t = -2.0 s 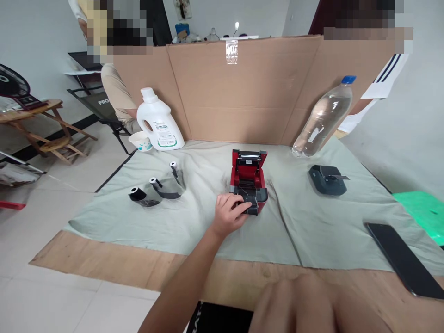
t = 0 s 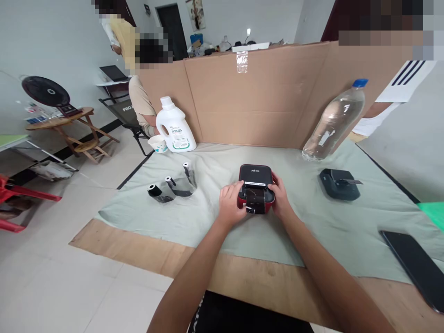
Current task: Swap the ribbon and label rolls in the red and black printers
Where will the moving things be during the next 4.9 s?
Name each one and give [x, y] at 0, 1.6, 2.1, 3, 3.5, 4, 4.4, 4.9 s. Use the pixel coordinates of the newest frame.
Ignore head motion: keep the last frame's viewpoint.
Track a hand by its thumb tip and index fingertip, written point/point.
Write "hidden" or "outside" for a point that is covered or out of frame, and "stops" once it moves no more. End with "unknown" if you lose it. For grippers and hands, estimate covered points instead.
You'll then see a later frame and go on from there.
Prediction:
red and black label printer: [255, 188] hidden hidden [255, 188] [255, 188] [256, 188] [256, 187] [234, 177]
black roll with short tail: [187, 171] [187, 172] [135, 212] [141, 209] [144, 207] stops
black roll with long tail: [171, 183] [171, 183] [171, 183] [165, 194] [155, 214] stops
left hand: [247, 201]/[244, 183] [188, 168]/[189, 164] [139, 204]/[133, 202] [166, 184]/[163, 190] [158, 206]/[150, 218] [153, 203]/[150, 218] [192, 197]/[196, 200] [216, 180]/[222, 179]

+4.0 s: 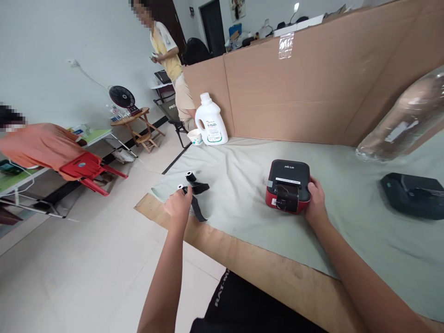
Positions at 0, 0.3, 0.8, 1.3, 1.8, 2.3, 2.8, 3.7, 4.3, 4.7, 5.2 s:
red and black label printer: [288, 186] [288, 185] [266, 171] [210, 148] stops
small black portable printer: [413, 195] [413, 195] [413, 195] [413, 195] [413, 195] [407, 192] [283, 184] [280, 187] [280, 187] [281, 187] [282, 183]
left hand: [189, 187]/[186, 199] [223, 185]/[226, 189] [246, 172]/[252, 172] [198, 148]/[200, 150] [200, 148]/[200, 150] [211, 147]/[211, 140] [267, 194]/[275, 179] [260, 191]/[271, 181] [273, 189]/[273, 182] stops
right hand: [309, 183]/[305, 176] [312, 183]/[304, 176] [266, 190]/[271, 176] [207, 157]/[215, 144] [228, 167]/[234, 152] [389, 201]/outside [273, 194]/[302, 174] [272, 198]/[292, 181] [293, 191]/[287, 182] [294, 191]/[289, 182] [292, 169]/[287, 170]

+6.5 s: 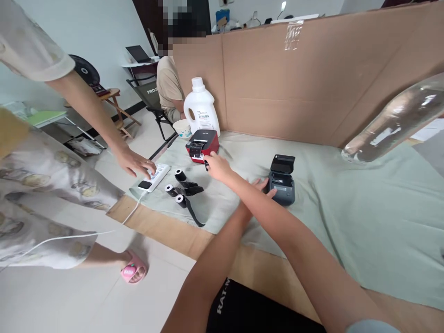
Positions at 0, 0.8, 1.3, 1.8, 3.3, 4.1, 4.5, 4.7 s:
small black portable printer: [281, 182] [279, 182] [284, 184] [290, 187] [290, 187] [288, 186] [286, 186] [286, 189]
black roll with long tail: [182, 201] [184, 201] [230, 179] [271, 169] [281, 176] [278, 185] [282, 187] [282, 186]
right hand: [210, 167]/[205, 164] [180, 207]/[178, 203] [230, 175]/[229, 175] [281, 165]/[274, 163] [290, 173]/[284, 170] [287, 180]/[279, 177] [289, 164]/[287, 155] [288, 174]/[284, 169]

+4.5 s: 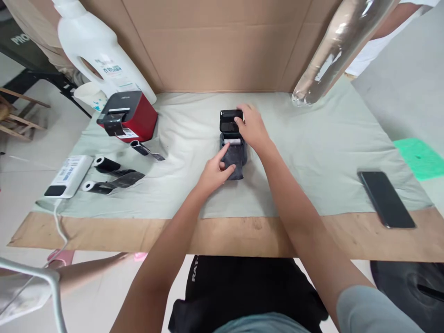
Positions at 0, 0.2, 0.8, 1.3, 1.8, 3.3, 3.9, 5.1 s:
red and black label printer: [129, 117] [129, 117] [129, 117] [129, 117] [129, 117] [135, 98] [229, 138] [228, 141]
small black portable printer: [232, 145] [232, 150] [232, 152] [233, 146] [322, 128] [324, 132] stops
left hand: [235, 167]/[228, 145] [235, 169]/[229, 145] [236, 171]/[242, 162] [245, 181]/[253, 174] unknown
right hand: [237, 119]/[233, 108] [237, 131]/[232, 127] [236, 143]/[236, 133] [223, 149]/[235, 126] [316, 128]/[335, 113] [147, 116]/[149, 81] [237, 160]/[249, 133] [241, 163]/[246, 134]

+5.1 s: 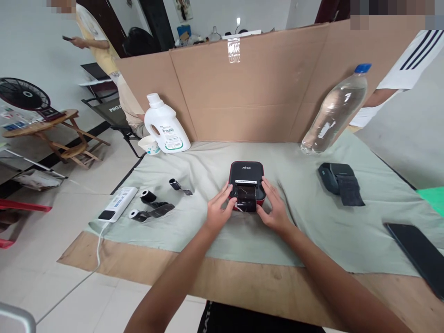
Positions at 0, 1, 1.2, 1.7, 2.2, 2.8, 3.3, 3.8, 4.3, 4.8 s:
black roll with short tail: [137, 216] [137, 216] [137, 216] [137, 216] [137, 216] [137, 216] [125, 201] [219, 180] [245, 182] [243, 183]
glossy black ribbon roll: hidden [246, 194] [247, 193] [246, 183] [162, 176] [163, 186] [175, 186] stops
right hand: [257, 204]/[261, 182] [262, 203]/[258, 184] [259, 182]/[252, 183] [248, 184]/[247, 181] [161, 178]/[152, 174] [145, 188]/[148, 188] [122, 211]/[128, 208] [222, 182]/[221, 179] [248, 176]/[245, 175] [247, 177]/[247, 179]

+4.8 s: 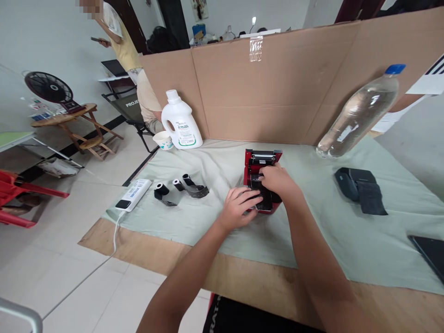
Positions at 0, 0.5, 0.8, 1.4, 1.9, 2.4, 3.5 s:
left hand: [255, 207]/[262, 200] [255, 203]/[263, 199] [255, 203]/[263, 201] [256, 206]/[265, 204] [254, 199]/[252, 182] [254, 199]/[249, 183] [248, 183]/[246, 168]
right hand: [262, 177]/[261, 179] [266, 171]/[266, 178] [284, 153]/[280, 149] [275, 183]/[273, 182] [269, 187]/[269, 172] [273, 182]/[271, 170] [273, 184]/[271, 169]

